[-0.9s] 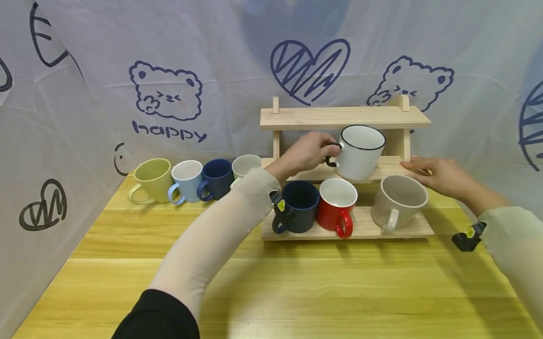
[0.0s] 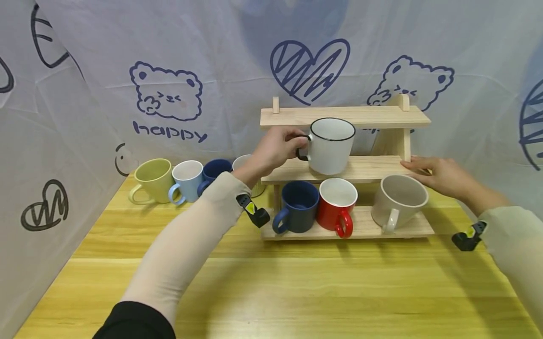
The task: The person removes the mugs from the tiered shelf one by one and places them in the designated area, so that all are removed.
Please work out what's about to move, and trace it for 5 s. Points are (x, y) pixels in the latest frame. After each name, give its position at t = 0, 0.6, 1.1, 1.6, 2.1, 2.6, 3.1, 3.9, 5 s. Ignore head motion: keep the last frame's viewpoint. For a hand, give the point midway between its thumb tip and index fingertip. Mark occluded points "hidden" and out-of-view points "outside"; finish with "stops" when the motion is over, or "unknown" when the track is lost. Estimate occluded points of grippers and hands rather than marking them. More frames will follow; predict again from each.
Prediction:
white mug with black rim: (330, 146) (303, 145) (275, 149) (249, 155) (227, 168) (212, 178) (224, 194) (235, 203) (235, 210)
left hand: (304, 143) (275, 141) (248, 147) (224, 158) (204, 171) (199, 182) (207, 195) (221, 211) (226, 215)

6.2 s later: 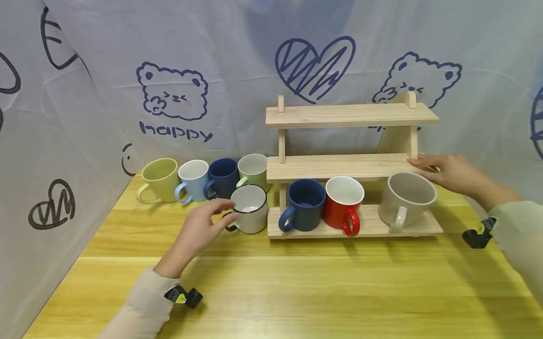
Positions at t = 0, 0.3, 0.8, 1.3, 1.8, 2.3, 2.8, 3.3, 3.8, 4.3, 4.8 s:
dark blue mug: (305, 204) (305, 204) (305, 204) (305, 204) (305, 204) (305, 204) (304, 208) (301, 211) (286, 202) (258, 186) (224, 177)
left hand: (238, 208) (253, 210) (273, 214) (285, 215) (290, 215) (289, 214) (286, 216) (282, 216) (265, 209) (237, 197) (206, 191)

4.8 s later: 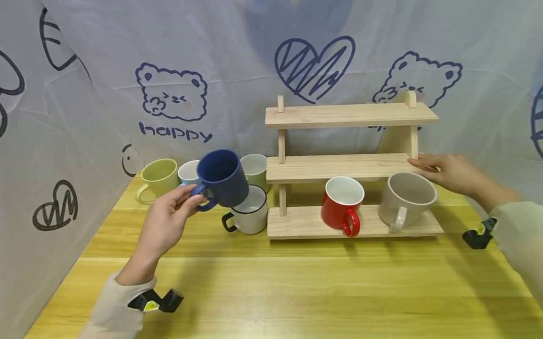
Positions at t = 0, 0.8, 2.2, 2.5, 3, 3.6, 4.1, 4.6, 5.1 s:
dark blue mug: (224, 178) (202, 184) (212, 206) (213, 209) stops
left hand: (206, 192) (187, 196) (200, 216) (201, 219) (201, 221) (201, 211) (241, 223) (281, 231) (314, 230)

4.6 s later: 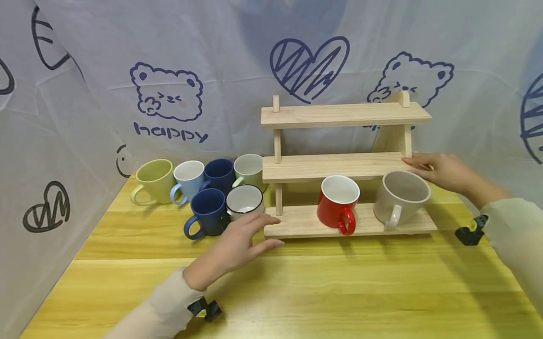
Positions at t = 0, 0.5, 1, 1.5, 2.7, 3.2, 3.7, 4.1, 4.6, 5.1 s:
red mug with white inside: (339, 202) (339, 202) (339, 202) (339, 200) (331, 202) (330, 202) (326, 202) (323, 204) (308, 204) (280, 197)
left hand: (278, 230) (310, 228) (334, 227) (346, 222) (315, 214) (311, 216) (302, 211) (300, 210) (285, 210) (257, 206)

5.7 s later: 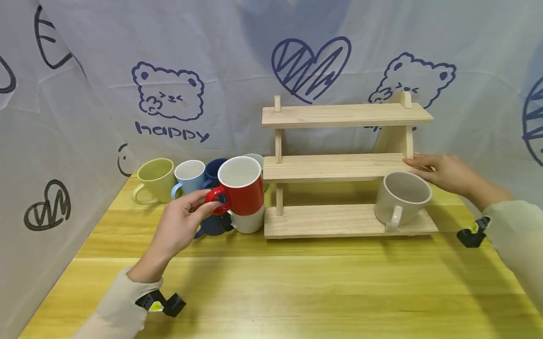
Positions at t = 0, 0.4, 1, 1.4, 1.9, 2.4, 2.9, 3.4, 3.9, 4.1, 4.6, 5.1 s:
red mug with white inside: (242, 186) (211, 177) (167, 175) (156, 187) (161, 200) (170, 206) (172, 209) (175, 212) stops
left hand: (221, 199) (191, 193) (151, 194) (142, 203) (146, 213) (156, 219) (158, 220) (162, 222) (163, 223) (163, 223) (161, 220) (173, 215)

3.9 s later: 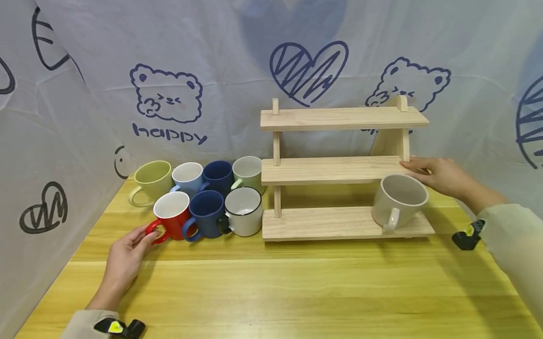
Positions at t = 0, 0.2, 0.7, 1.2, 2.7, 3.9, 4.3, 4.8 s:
left hand: (160, 225) (160, 225) (158, 223) (170, 217) (281, 215) (347, 221) (365, 224) (381, 223)

